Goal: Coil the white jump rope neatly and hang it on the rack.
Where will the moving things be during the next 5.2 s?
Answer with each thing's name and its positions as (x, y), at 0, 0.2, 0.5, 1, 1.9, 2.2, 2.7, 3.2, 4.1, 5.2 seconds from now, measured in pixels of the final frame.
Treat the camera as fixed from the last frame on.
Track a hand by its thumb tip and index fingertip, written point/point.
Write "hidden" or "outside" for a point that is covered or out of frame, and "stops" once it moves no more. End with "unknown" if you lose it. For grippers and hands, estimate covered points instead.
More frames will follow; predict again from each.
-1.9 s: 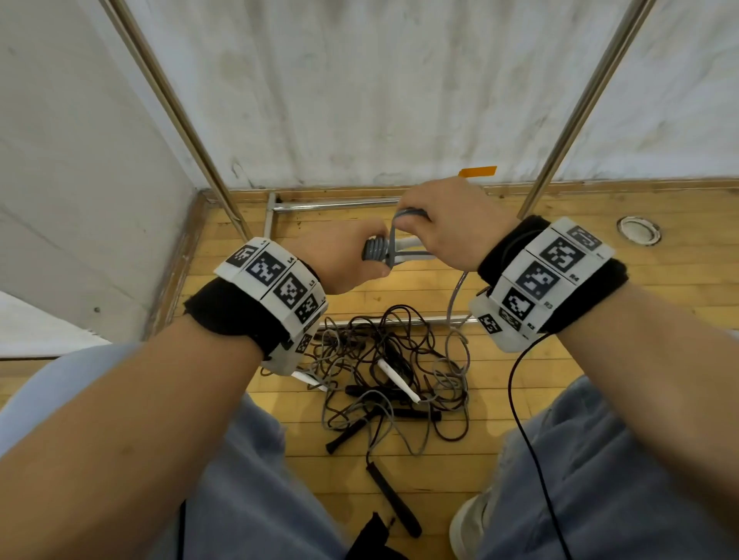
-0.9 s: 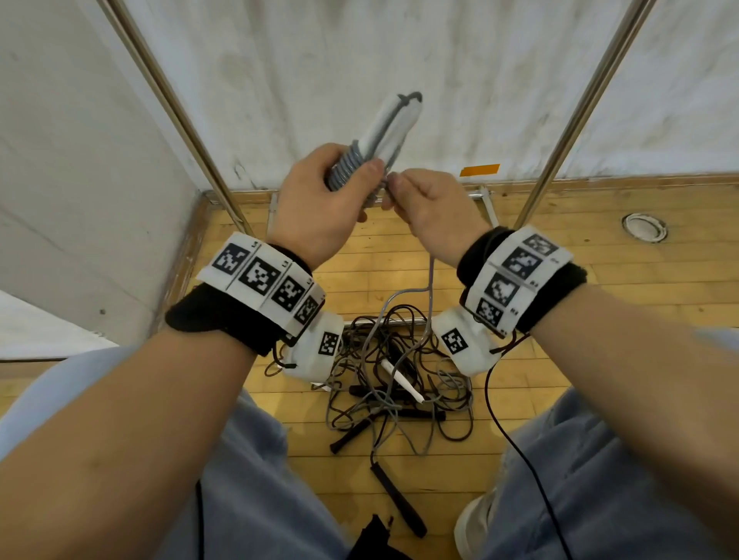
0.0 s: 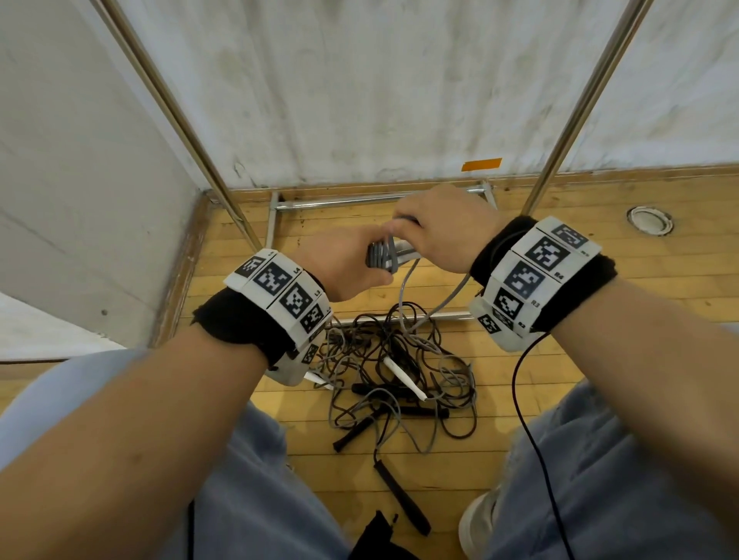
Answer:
gray jump rope with white handles: (386, 254) (395, 252) (400, 235) (365, 172) (346, 210) (386, 248) (399, 234) (360, 185) (367, 240) (360, 195)
left hand: (394, 276)/(389, 253) (417, 271)/(386, 263) (419, 244)/(397, 248) (384, 173)/(367, 187) (355, 219)/(344, 204) (394, 262)/(389, 239) (418, 245)/(393, 247) (385, 189)/(371, 173) (379, 249)/(369, 238) (380, 205)/(366, 187)
right hand: (383, 215)/(406, 239) (383, 201)/(410, 223) (399, 184)/(426, 212) (384, 203)/(380, 218) (375, 215)/(391, 240) (384, 200)/(407, 230) (398, 173)/(414, 208) (382, 204)/(380, 220) (379, 234)/(398, 253) (382, 219)/(379, 239)

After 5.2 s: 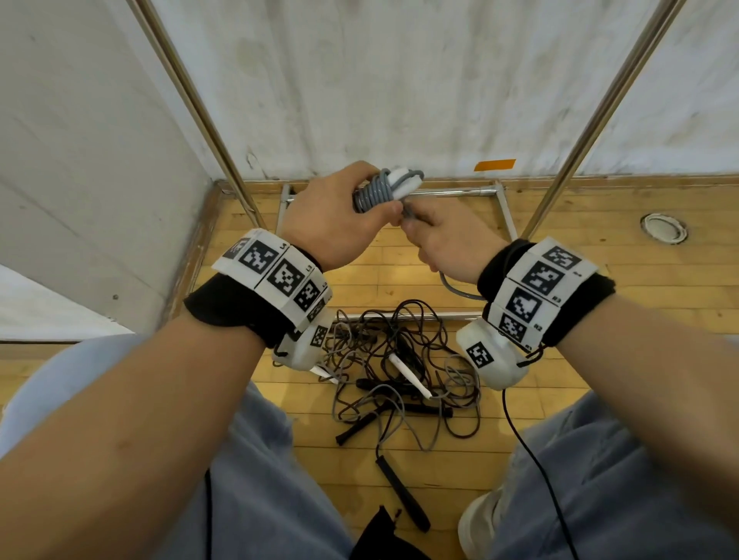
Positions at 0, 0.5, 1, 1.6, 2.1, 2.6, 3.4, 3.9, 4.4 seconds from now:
gray jump rope with white handles: (379, 189) (388, 224) (396, 242) (411, 183) (384, 144) (389, 188) (394, 183) (392, 186) (386, 214)
left hand: (399, 199)/(385, 182) (396, 231)/(384, 226) (409, 252)/(399, 237) (434, 182)/(420, 198) (407, 131)/(395, 151) (408, 189)/(391, 191) (405, 188)/(394, 161) (416, 180)/(398, 170) (379, 156)/(394, 175)
right hand: (399, 214)/(395, 234) (414, 240)/(418, 246) (405, 209)/(418, 223) (424, 160)/(415, 175) (428, 156)/(401, 153) (420, 199)/(402, 203) (421, 187)/(421, 207) (427, 178)/(407, 183) (410, 185)/(396, 194)

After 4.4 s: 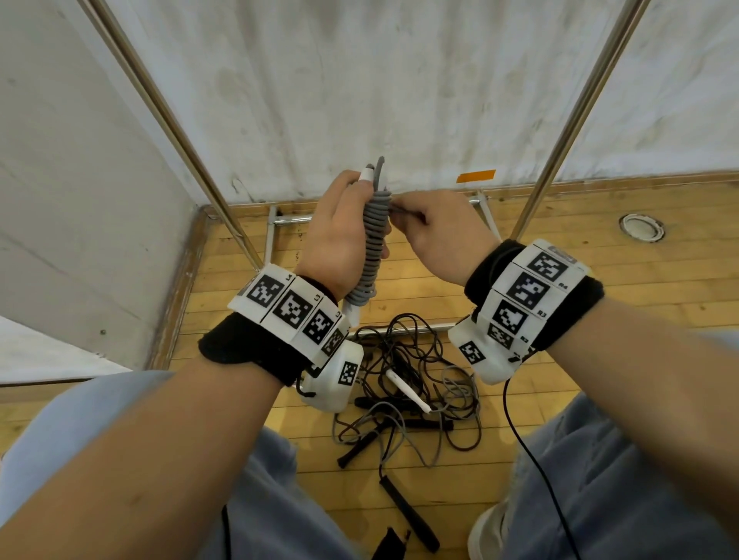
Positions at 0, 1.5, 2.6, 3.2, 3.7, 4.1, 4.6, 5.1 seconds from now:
gray jump rope with white handles: (373, 237) (356, 240) (376, 200) (379, 216) (374, 215) (372, 213) (378, 212) (355, 195)
left hand: (362, 183)/(378, 200) (348, 185)/(375, 218) (379, 186)/(391, 212) (395, 201)/(393, 220) (398, 204)/(386, 212) (392, 202)/(383, 215) (401, 204)/(385, 200) (369, 177)/(374, 201)
right hand: (394, 207)/(381, 216) (376, 217)/(373, 235) (392, 185)/(384, 188) (404, 203)/(408, 219) (403, 200)/(376, 199) (399, 193)/(397, 188) (393, 179)/(411, 221) (388, 186)/(406, 222)

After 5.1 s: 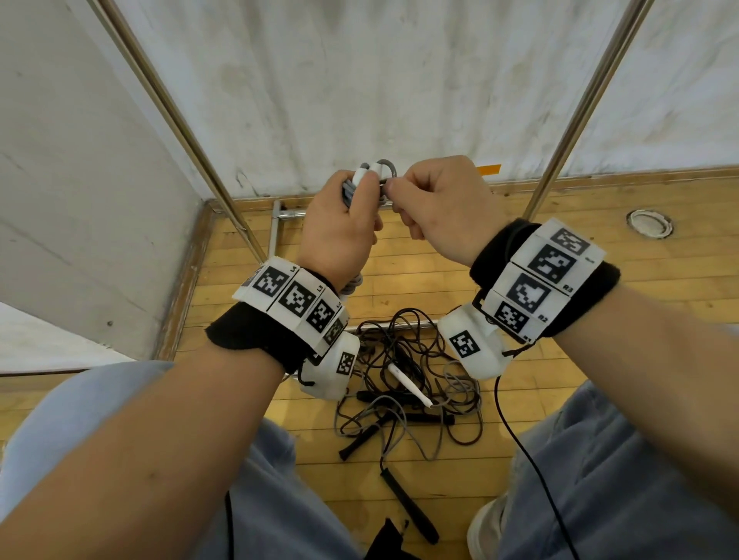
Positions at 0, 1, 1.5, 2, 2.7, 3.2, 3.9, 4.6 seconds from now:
gray jump rope with white handles: (356, 187) (373, 230) (388, 255) (398, 240) (312, 37) hidden hidden outside
left hand: (370, 169)/(375, 193) (381, 180)/(381, 193) (387, 181)/(394, 197) (392, 181)/(391, 188) outside unknown
right hand: (388, 178)/(407, 215) (407, 185)/(410, 216) (401, 175)/(390, 190) (394, 171)/(396, 156) outside unknown

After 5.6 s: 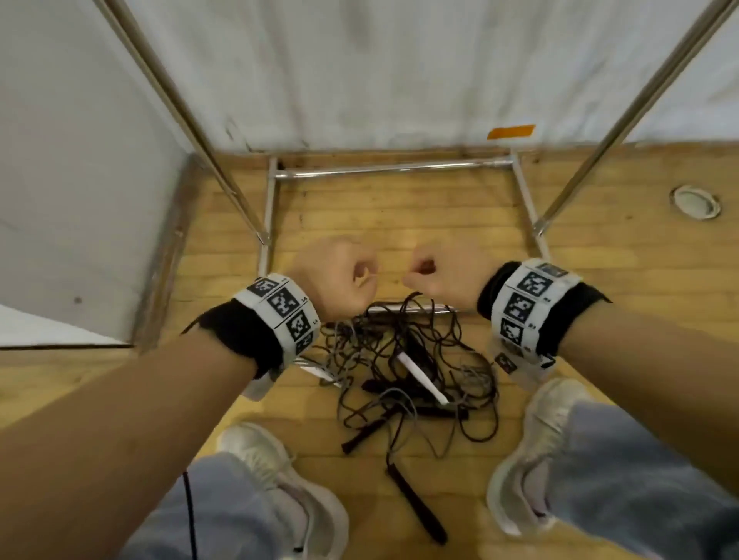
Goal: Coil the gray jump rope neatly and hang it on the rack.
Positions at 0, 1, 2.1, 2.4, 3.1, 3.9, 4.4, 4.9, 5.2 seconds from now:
gray jump rope with white handles: (419, 378) (409, 276) (375, 150) (341, 125) (320, 185) (351, 194) (335, 149) (348, 208) (345, 167)
left hand: (380, 279)/(375, 277) (412, 271)/(408, 279) (443, 58)/(439, 64) (323, 2)/(335, 66) (371, 137)/(378, 148) (393, 69)/(385, 145) (283, 26)/(286, 54) (371, 126)/(378, 158) (315, 93)/(335, 123)
right hand: (399, 276)/(414, 288) (414, 276)/(424, 289) (425, 88)/(427, 125) (405, 211)/(417, 239) (363, 164)/(372, 199) (422, 121)/(418, 163) (388, 252)/(399, 284) (380, 200)/(398, 233) (397, 176)/(397, 204)

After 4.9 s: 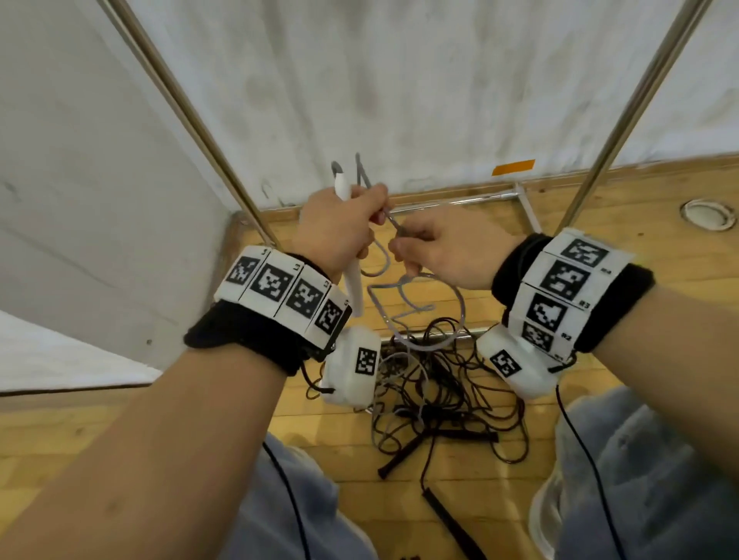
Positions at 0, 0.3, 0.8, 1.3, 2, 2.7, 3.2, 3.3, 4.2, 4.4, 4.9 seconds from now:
gray jump rope with white handles: (367, 248) (362, 218) (338, 182) (404, 213) (358, 200) (400, 238) (367, 239) (365, 235) (352, 207) (384, 223) (405, 252)
left hand: (380, 187)/(387, 210) (337, 168)/(353, 188) (300, 135)/(317, 148) (396, 161)/(401, 183) (295, 140)/(321, 162) (418, 210)/(420, 231) (354, 140)/(372, 166) (350, 144)/(371, 170) (313, 121)/(333, 147) (395, 192)/(390, 209) (399, 175)/(403, 198)
right hand: (391, 240)/(406, 264) (403, 222)/(404, 242) (413, 253)/(425, 281) (418, 222)/(442, 254) (413, 217)/(428, 248) (514, 104)/(507, 111) (373, 242)/(372, 253) (380, 236)/(378, 256) (391, 278)/(394, 296) (421, 170)/(416, 192) (415, 208)/(406, 207)

